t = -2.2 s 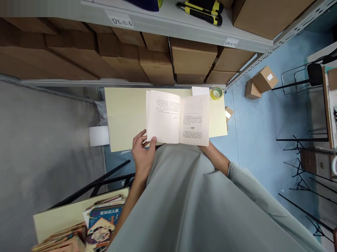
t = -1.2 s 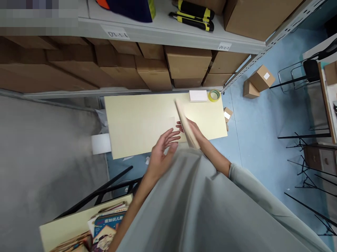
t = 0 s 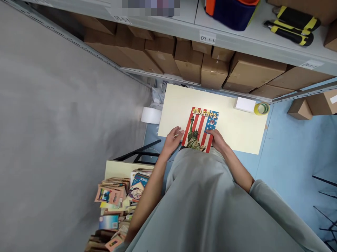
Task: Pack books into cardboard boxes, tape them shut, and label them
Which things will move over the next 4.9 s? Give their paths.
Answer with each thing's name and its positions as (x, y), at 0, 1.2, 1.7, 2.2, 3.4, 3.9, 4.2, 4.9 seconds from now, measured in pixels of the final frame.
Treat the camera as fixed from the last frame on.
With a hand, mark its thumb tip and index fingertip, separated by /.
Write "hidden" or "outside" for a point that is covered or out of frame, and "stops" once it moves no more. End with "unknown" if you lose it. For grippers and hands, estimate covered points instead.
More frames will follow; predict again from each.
book with US flag and Statue of Liberty cover: (201, 130) (177, 99) stops
translucent white foam wrapping sheet: (176, 123) (176, 123) (184, 127) (181, 127) (208, 128) (204, 130) (203, 130) (204, 120)
right hand: (204, 130)/(202, 129) (194, 111)/(195, 109) (211, 132)/(214, 132) (201, 136)/(201, 136) (248, 134)/(251, 135) (241, 135)/(246, 140) (240, 131)/(243, 136) (242, 131)/(245, 136)

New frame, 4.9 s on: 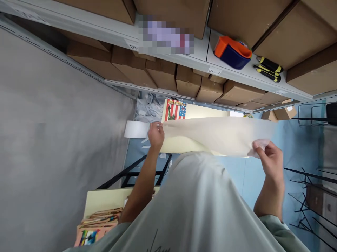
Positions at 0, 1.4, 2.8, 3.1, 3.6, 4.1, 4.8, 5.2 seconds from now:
book with US flag and Statue of Liberty cover: (175, 112) (175, 112) (175, 112) (175, 112) (175, 115) (180, 113) (224, 137) (228, 140)
translucent white foam wrapping sheet: (213, 134) (212, 138) (199, 137) (197, 136) (203, 138) stops
left hand: (160, 126)/(162, 124) (193, 134)/(182, 125) unknown
right hand: (253, 143)/(253, 145) (258, 139)/(254, 144) (205, 132)/(204, 132) (186, 124)/(186, 124) (181, 125)/(184, 123) (180, 124)/(184, 123) (230, 140)/(228, 142) (234, 145)/(235, 148)

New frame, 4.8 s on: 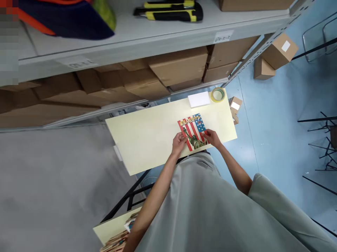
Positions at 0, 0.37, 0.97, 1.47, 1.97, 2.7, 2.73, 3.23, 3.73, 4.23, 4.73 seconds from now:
book with US flag and Statue of Liberty cover: (193, 132) (206, 129) (206, 128) (206, 127) (207, 127) (188, 133) (188, 132) (187, 133) (187, 133) (190, 134) (185, 139)
translucent white foam wrapping sheet: (161, 146) (161, 146) (161, 146) (175, 143) (174, 142) (154, 148) (153, 148) (158, 143) (162, 142) (162, 143) (155, 148)
left hand: (189, 134)/(185, 133) (201, 132)/(198, 131) (200, 132)/(197, 129) (199, 135)/(198, 133) (198, 135)/(198, 132) (186, 138)/(186, 137) (185, 138)/(185, 137) (181, 138)/(180, 136) (177, 138)/(177, 137) (180, 140)/(183, 138) (179, 139)/(180, 138)
right hand: (200, 133)/(202, 135) (213, 132)/(216, 135) (215, 130)/(214, 130) (215, 128)/(216, 127) (215, 127)/(217, 128) (188, 141)/(188, 139) (187, 141)/(186, 139) (196, 133)/(199, 129) (194, 131)/(196, 130) (199, 132)/(200, 131) (187, 140)/(188, 138)

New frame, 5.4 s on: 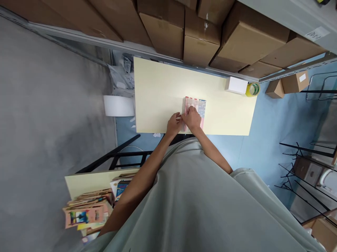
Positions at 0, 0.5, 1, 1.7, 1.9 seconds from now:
book with US flag and Statue of Liberty cover: (195, 114) (192, 115) (192, 115) (201, 116) (209, 117)
translucent white foam wrapping sheet: (167, 114) (172, 113) (172, 113) (177, 115) (181, 115)
left hand: (181, 119)/(181, 114) (187, 117)/(186, 114) (181, 117)/(182, 113) (191, 115)/(192, 110) (199, 117)/(199, 111)
right hand: (185, 114)/(187, 112) (203, 116)/(205, 115) (199, 117)/(201, 118) (208, 122)/(209, 124) (215, 122)/(217, 125)

